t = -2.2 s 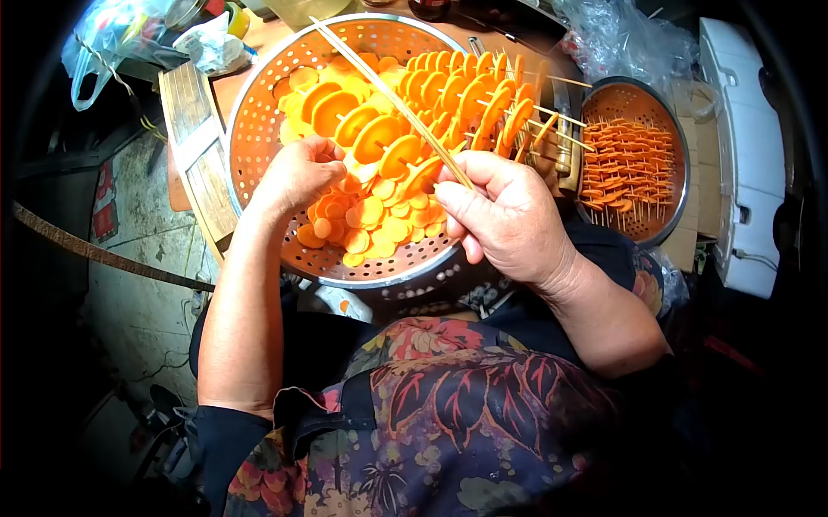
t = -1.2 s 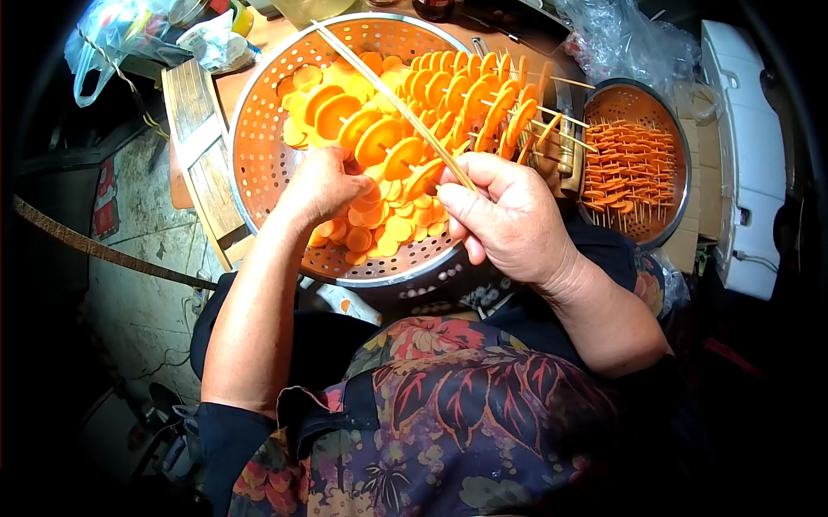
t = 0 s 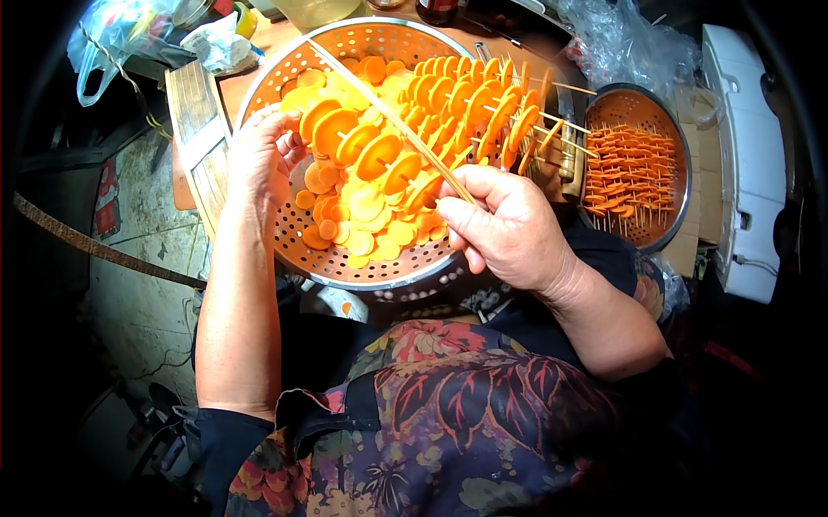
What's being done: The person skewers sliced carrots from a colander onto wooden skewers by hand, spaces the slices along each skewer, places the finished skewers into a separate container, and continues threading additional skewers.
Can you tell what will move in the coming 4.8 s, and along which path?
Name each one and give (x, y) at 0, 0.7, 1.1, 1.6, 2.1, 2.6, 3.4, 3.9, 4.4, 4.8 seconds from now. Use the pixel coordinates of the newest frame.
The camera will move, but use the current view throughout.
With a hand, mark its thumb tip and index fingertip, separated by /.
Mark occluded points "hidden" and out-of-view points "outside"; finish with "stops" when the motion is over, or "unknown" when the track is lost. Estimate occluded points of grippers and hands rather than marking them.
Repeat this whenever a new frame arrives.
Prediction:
wooden skewer with carrot slices: (379, 156) (380, 160) (380, 161) (381, 158) (381, 157) (387, 142) (381, 147) (379, 157) (377, 166) (379, 154)
bunch of bare wooden skewers: (396, 121) (398, 125) (398, 126) (401, 124) (401, 123) (414, 109) (407, 114) (399, 124) (391, 134) (405, 119)
round carrot slice: (279, 114) (280, 102) (294, 102) (310, 107) (310, 105) (323, 94) (318, 103) (315, 110) stops
round carrot slice: hidden hidden hidden hidden hidden hidden (346, 165) (306, 136) (295, 124) (277, 117)
left hand: (293, 111)/(290, 108) (278, 110)/(273, 105) (290, 112)/(284, 105) (306, 116)/(305, 111) (304, 114)/(305, 107) (336, 168)/(335, 163) (348, 176)/(341, 171) (310, 125)/(310, 120) (312, 125)/(316, 117) (279, 119)/(282, 117)

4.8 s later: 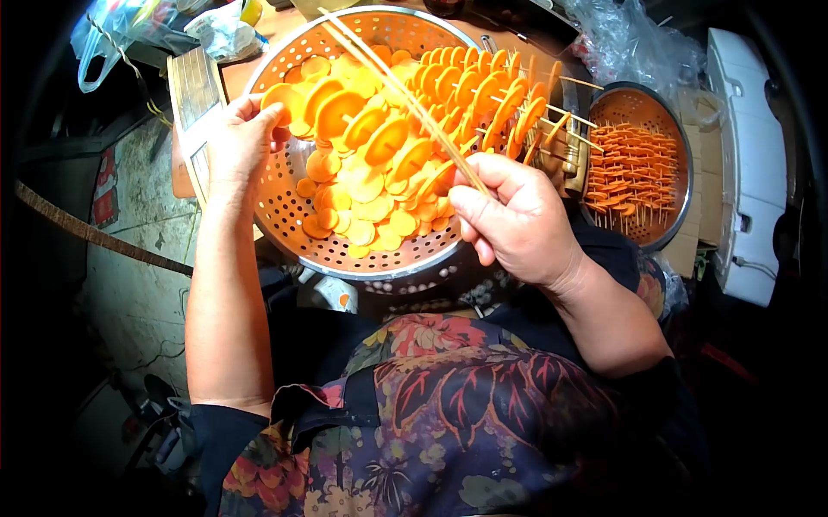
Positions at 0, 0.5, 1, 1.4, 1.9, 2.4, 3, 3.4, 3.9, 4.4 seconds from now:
wooden skewer with carrot slices: (386, 140) (395, 122) (398, 120) (396, 119) (399, 119) (411, 116) (399, 122) (393, 131) (378, 146) (383, 147)
bunch of bare wooden skewers: (413, 105) (426, 86) (427, 87) (427, 86) (428, 86) (440, 84) (427, 89) (419, 101) (400, 109) (403, 113)
round carrot slice: (318, 98) (340, 73) (342, 74) (340, 73) (344, 73) (353, 64) (342, 75) (338, 89) hidden hidden
round carrot slice: (281, 102) (311, 130) hidden hidden hidden hidden hidden hidden hidden hidden
round carrot slice: hidden hidden hidden hidden hidden hidden (337, 135) (328, 129) (290, 90) (305, 92)
left hand: (283, 104)/(286, 103) (312, 146)/(314, 139) (341, 138)/(325, 110) (354, 176)/(361, 161) (324, 128)/(319, 120) (329, 121)/(318, 113) (350, 147)/(336, 144) (322, 124)/(317, 126) (285, 97)/(282, 92) (291, 92)/(290, 86)
right hand: (455, 194)/(446, 198) (463, 178)/(451, 180) (464, 179)/(452, 182) (464, 179)/(452, 181) (465, 179)/(454, 181) (474, 179)/(462, 178) (465, 180)/(450, 181) (457, 185)/(449, 190) (450, 197)/(440, 201) (456, 200)/(443, 203)

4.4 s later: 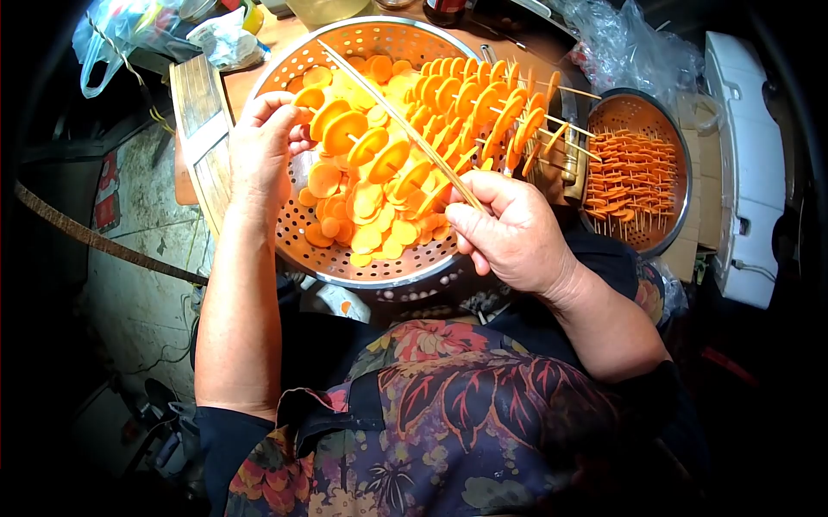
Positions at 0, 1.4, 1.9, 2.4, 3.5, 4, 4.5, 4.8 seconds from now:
wooden skewer with carrot slices: (386, 159) (394, 143) (392, 146) (391, 149) (385, 160) stops
bunch of bare wooden skewers: (405, 125) (421, 112) (418, 115) (415, 117) (407, 126) (409, 125) (405, 124) (410, 131)
round carrot slice: (308, 102) (331, 99) (330, 102) (328, 105) (316, 116) (321, 113) hidden hidden
round carrot slice: hidden hidden hidden (364, 203) (304, 104) (305, 112) stops
left hand: (294, 103)/(293, 96) (356, 169)/(354, 163) (361, 208)/(360, 194) (355, 219)/(354, 209) (293, 108)/(292, 102) (299, 109)/(305, 108) (301, 103)/(308, 103) (303, 104)/(313, 105)
right hand: (456, 210)/(444, 213) (457, 195)/(451, 196) unknown

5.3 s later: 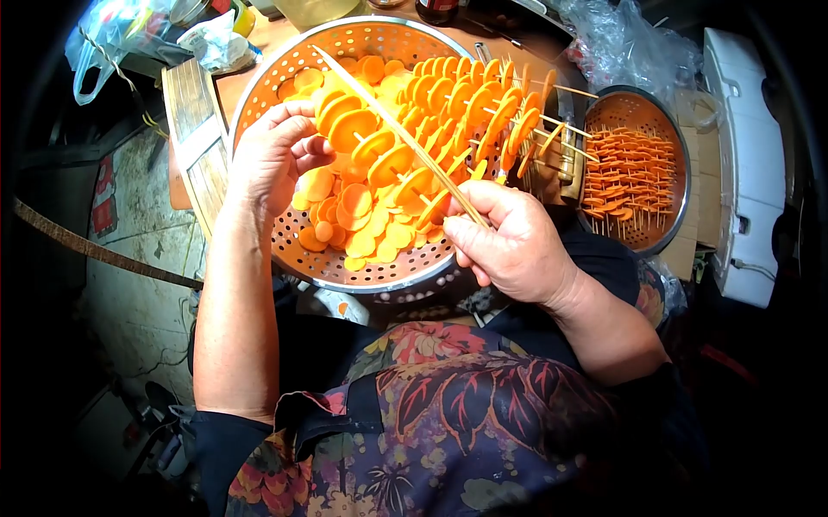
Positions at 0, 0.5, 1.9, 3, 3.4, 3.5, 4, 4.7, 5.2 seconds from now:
bunch of bare wooden skewers: (405, 136) (400, 138) (403, 123) (416, 118) (413, 120) (410, 122) (398, 134) stops
round carrot slice: hidden hidden hidden hidden (348, 180) (344, 174) (294, 123) (298, 120) (303, 122)
left hand: (309, 116)/(316, 108) (310, 127)/(331, 109) (293, 122)/(295, 116) (339, 157)/(328, 153) (351, 193)/(340, 187) (345, 186)/(335, 182) (288, 122)/(286, 117) (291, 119)/(290, 112) (298, 124)/(300, 119)
right hand: (448, 222)/(443, 222) (452, 226)/(446, 231) (458, 215)/(450, 220) stops

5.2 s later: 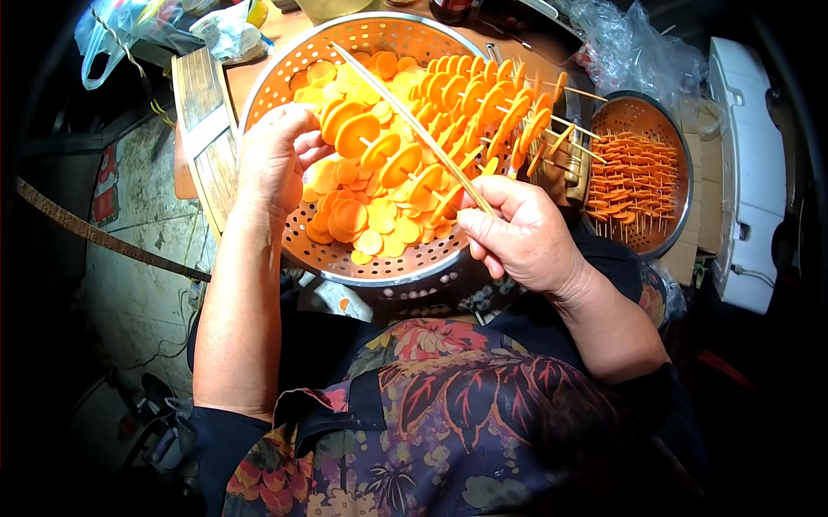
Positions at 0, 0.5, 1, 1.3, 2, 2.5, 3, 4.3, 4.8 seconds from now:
left hand: (312, 114)/(314, 110) (311, 104)/(318, 101) (318, 104)/(322, 101) (331, 105)/(332, 104) (346, 116)/(353, 116) (317, 101)/(325, 101) (314, 104)/(321, 105) (360, 189)/(357, 181) (359, 179)/(350, 172)

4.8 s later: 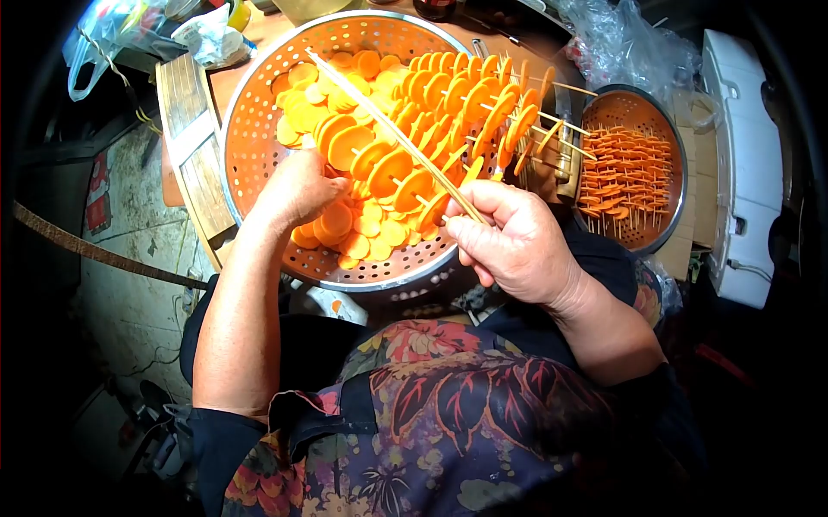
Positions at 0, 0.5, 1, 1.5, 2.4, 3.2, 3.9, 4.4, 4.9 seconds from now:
wooden skewer with carrot slices: (386, 169) (384, 177) (388, 177) (386, 179) hidden (397, 155) (377, 160) (365, 163) (357, 155)
bunch of bare wooden skewers: (401, 137) (397, 154) (399, 156) (395, 160) hidden (416, 125) (397, 130) (391, 137) (384, 125)
round carrot slice: hidden hidden hidden hidden hidden hidden hidden (362, 220) (322, 166)
left hand: (343, 182)/(334, 175) (348, 183)/(341, 165) (357, 185)/(348, 164) (359, 183)/(349, 163) (355, 180)/(347, 163) (325, 196)/(323, 187) (327, 215)/(325, 203) (358, 236)/(359, 220) (325, 170)/(321, 166)

